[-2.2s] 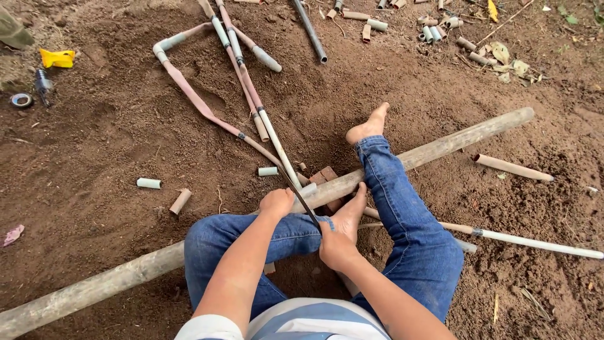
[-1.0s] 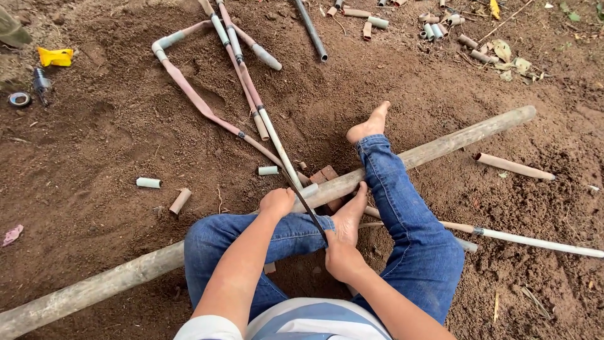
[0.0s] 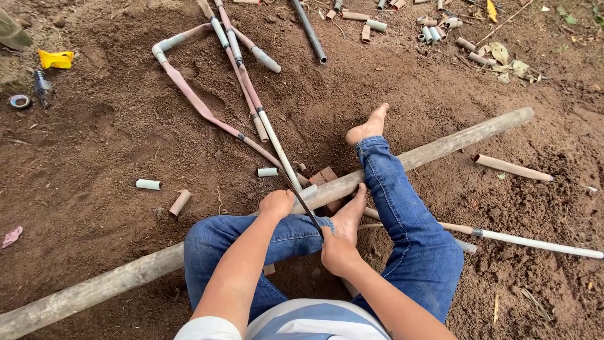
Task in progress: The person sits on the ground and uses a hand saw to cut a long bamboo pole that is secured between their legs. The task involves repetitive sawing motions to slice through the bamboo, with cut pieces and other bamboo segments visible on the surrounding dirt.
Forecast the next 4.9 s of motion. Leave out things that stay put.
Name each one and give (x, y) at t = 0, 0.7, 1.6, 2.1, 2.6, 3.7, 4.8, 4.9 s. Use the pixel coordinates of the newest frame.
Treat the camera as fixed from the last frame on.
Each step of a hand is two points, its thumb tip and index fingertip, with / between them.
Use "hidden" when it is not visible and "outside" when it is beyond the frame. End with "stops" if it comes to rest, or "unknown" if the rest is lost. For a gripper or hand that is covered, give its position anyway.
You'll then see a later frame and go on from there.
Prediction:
dark hacksaw blade: (303, 203) (307, 210) (301, 202) (306, 208) (309, 208) (309, 201) (298, 191) (304, 199)
right hand: (326, 245)/(325, 232) (332, 256)/(329, 235) (324, 242)/(323, 232) (328, 250)/(327, 233) (332, 252)/(330, 230) (333, 242)/(331, 223) (324, 230)/(321, 217) (329, 241)/(328, 227)

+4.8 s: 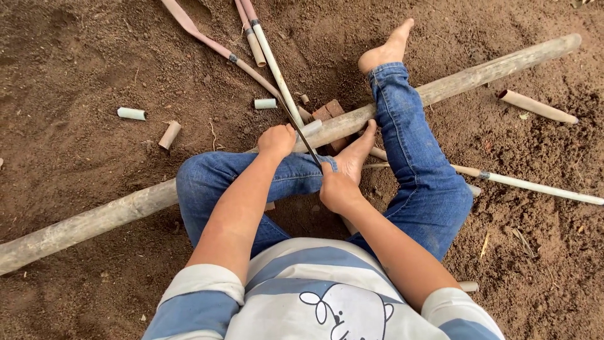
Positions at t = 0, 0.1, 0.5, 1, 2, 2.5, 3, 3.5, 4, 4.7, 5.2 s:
dark hacksaw blade: (301, 135) (307, 144) (301, 136) (301, 140) (301, 141) (300, 140) (304, 147) (310, 154) (315, 148) (313, 152) (301, 138)
right hand: (327, 179)/(325, 165) (332, 190)/(331, 175) (327, 181)/(325, 164) (324, 182)/(324, 167) (324, 181)/(323, 169) (325, 181)/(324, 167) (325, 187)/(328, 171) (328, 192)/(332, 176) (336, 195)/(335, 174) (340, 201)/(336, 173) (331, 189)/(325, 162)

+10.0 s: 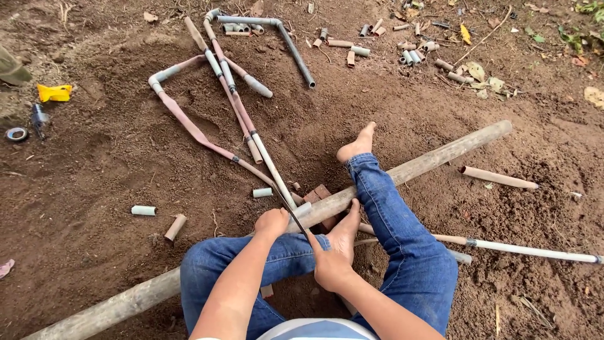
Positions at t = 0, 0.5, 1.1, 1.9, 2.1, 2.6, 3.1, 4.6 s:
dark hacksaw blade: (293, 216) (292, 214) (294, 217) (296, 223) (298, 227) (294, 222) (293, 220) (310, 222)
right hand: (322, 263)/(313, 232) (319, 260)/(312, 229) (323, 265)/(314, 233) (324, 269)/(316, 240) (324, 272)/(318, 242) (320, 270)/(312, 235) (316, 266)/(311, 232) (323, 261)/(327, 239)

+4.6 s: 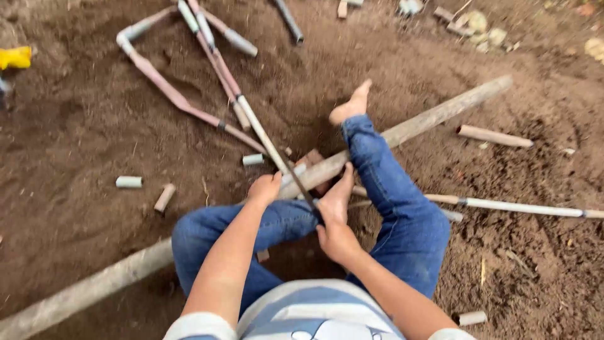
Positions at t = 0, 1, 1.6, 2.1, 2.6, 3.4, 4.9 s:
left hand: (279, 174)/(277, 185) (287, 194)/(279, 185) (289, 191)/(276, 184) (273, 180)/(271, 187) (274, 181)/(272, 189) (273, 182)/(274, 194) (272, 176)/(270, 186)
right hand: (317, 228)/(321, 206) (322, 231)/(320, 208) (333, 238)/(331, 217) (331, 241)/(327, 220) (331, 241)/(328, 221) (324, 239)/(323, 222) (320, 237)/(311, 211)

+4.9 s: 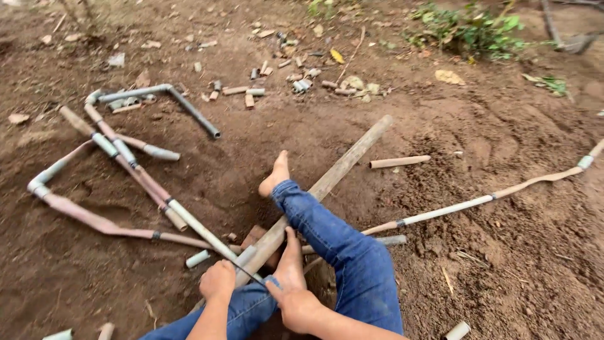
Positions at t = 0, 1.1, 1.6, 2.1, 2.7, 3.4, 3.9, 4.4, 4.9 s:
short light grey plastic pipe: (243, 257) (240, 260) (233, 268) (234, 260) (233, 261) (238, 258) (242, 259) stops
left hand: (224, 262)/(225, 272) (221, 269)/(220, 274) (231, 280)/(222, 273) (225, 273)/(219, 274) (213, 262)/(211, 277) (218, 260)/(216, 272) (221, 264)/(220, 275) (222, 264)/(224, 274) (225, 264)/(226, 273)
right hand: (284, 307)/(269, 283) (285, 327)/(269, 298) (290, 329)/(274, 297) (284, 323)/(268, 292) (283, 325)/(267, 294) (285, 324)/(272, 292) (285, 328)/(273, 294) (285, 328)/(274, 297) (293, 328)/(280, 299)

